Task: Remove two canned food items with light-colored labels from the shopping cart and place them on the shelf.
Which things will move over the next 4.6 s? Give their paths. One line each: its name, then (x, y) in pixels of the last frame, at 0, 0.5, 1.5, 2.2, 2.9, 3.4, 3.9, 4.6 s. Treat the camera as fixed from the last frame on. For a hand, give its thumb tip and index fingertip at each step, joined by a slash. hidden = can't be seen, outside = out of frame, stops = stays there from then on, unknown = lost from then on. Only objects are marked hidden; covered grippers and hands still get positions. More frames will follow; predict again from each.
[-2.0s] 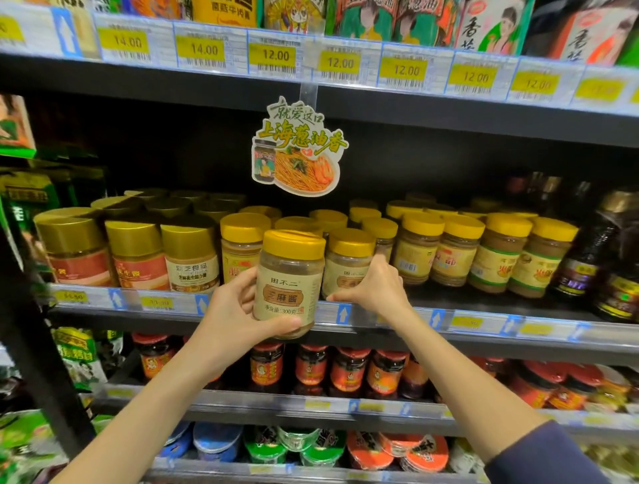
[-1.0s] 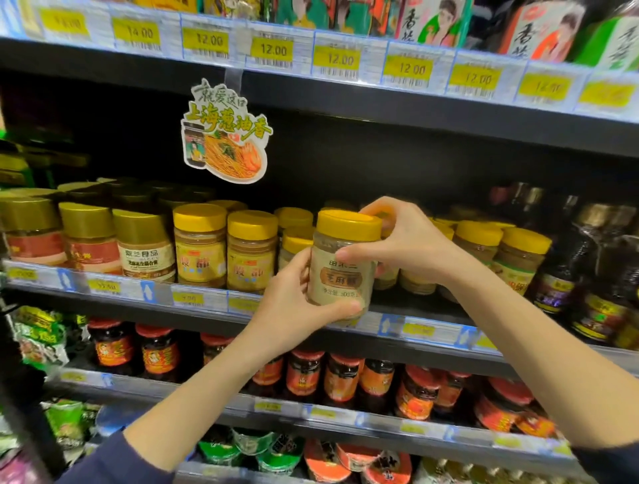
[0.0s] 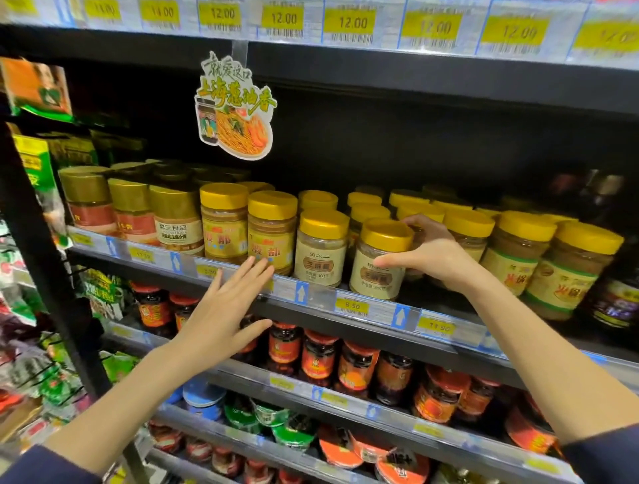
left hand: (275, 319)/(276, 261) (271, 328)/(275, 263) outside outside outside unknown
right hand: (375, 258)/(394, 222) (356, 260)/(384, 219) outside/(15, 347) outside outside outside outside outside

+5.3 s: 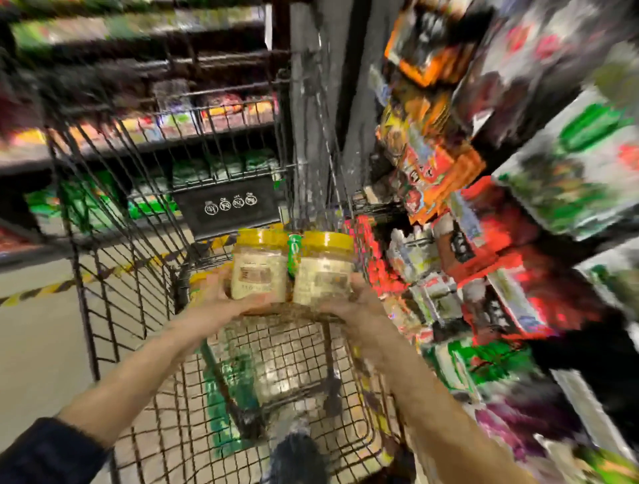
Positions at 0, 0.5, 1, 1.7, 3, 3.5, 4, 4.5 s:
yellow-lidded jar with cream label: (260, 267) outside hidden hidden hidden hidden hidden hidden
left hand: (280, 298)/(255, 264) outside unknown

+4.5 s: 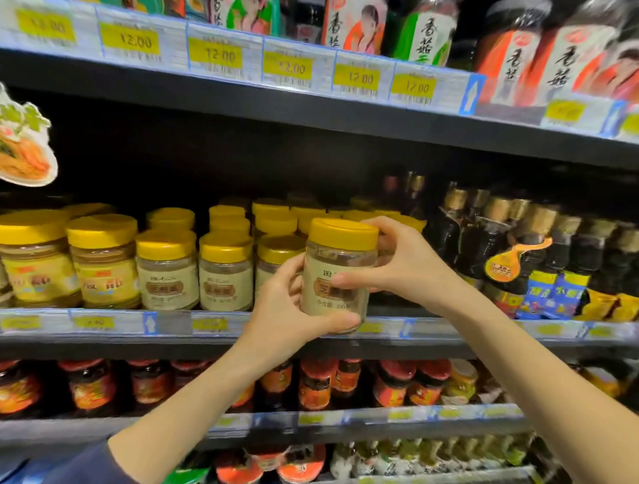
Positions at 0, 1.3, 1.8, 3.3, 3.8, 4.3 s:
left hand: (355, 326)/(326, 256) (264, 355)/(243, 293) (268, 356)/(237, 293) unknown
right hand: (329, 283)/(342, 229) (325, 284)/(334, 239) (324, 285)/(334, 238) outside unknown

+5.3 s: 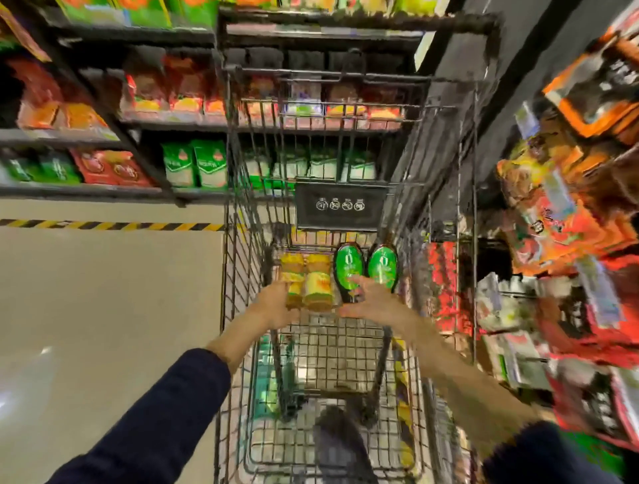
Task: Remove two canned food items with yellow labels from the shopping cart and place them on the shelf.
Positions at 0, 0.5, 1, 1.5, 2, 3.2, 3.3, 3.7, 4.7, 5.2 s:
tall jar with yellow and green label: (292, 278) (292, 278) (290, 280) (289, 281) (280, 270) (261, 178) (261, 199) hidden hidden hidden
tall jar with yellow and green label: (318, 281) (318, 281) (317, 281) (316, 283) (310, 280) (421, 235) (510, 304) hidden hidden hidden
left hand: (300, 311)/(294, 293) (304, 296)/(287, 294) (306, 295)/(289, 298) (304, 296)/(298, 291) (294, 286)/(285, 278) (265, 257)/(257, 189) (261, 315)/(264, 203) unknown

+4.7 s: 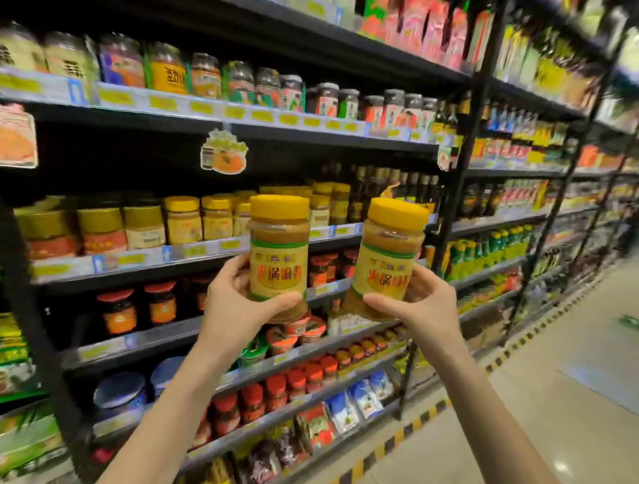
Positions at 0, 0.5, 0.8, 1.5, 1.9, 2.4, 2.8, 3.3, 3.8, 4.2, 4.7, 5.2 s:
tall jar with yellow and green label: (279, 257) (343, 206) (356, 200) (358, 197) (357, 205) (357, 207) (354, 209) (365, 203) stops
tall jar with yellow and green label: (386, 259) (404, 210) (410, 206) (414, 197) (409, 203) (408, 202) (405, 203) (401, 200) (387, 198) (384, 189) (365, 195) (357, 202)
left hand: (297, 298)/(260, 248) (356, 227)/(328, 198) (368, 219)/(347, 196) (371, 211)/(350, 196) (370, 217)/(350, 211) (367, 222)/(358, 214) (368, 222)/(352, 215) (370, 195)/(354, 183) (387, 200)/(366, 186) (383, 186)/(362, 176) (360, 193)/(342, 175) (350, 204)/(333, 185)
right hand: (364, 302)/(381, 267) (390, 236)/(404, 216) (397, 227)/(409, 212) (404, 222)/(410, 204) (401, 225)/(401, 210) (398, 226)/(400, 211) (396, 226)/(394, 213) (390, 222)/(388, 210) (370, 224)/(367, 208) (366, 213)/(363, 197) (370, 230)/(367, 213) (370, 236)/(365, 220)

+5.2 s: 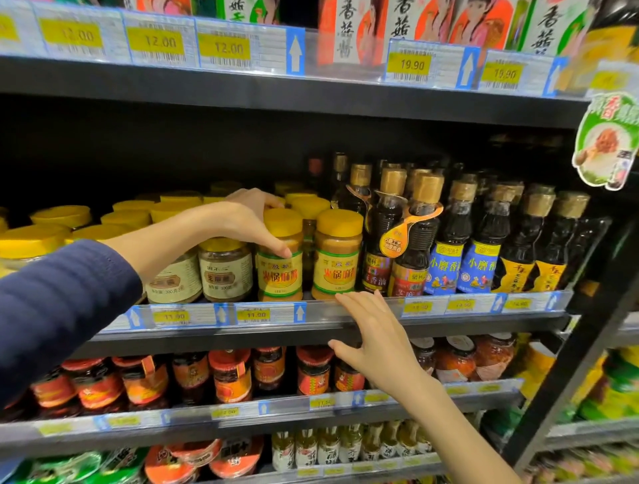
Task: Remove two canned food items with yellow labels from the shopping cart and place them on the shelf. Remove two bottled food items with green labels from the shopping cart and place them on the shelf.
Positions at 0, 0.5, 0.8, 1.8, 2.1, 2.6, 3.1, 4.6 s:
tall jar with yellow and green label: (280, 256) (280, 256) (281, 255) (195, 301) hidden hidden hidden hidden
left hand: (294, 251)/(283, 201) (293, 256)/(287, 199) (291, 257)/(286, 196) outside unknown
right hand: (327, 337)/(334, 290) (330, 343)/(334, 295) (332, 345)/(336, 297) outside/(102, 445) outside unknown

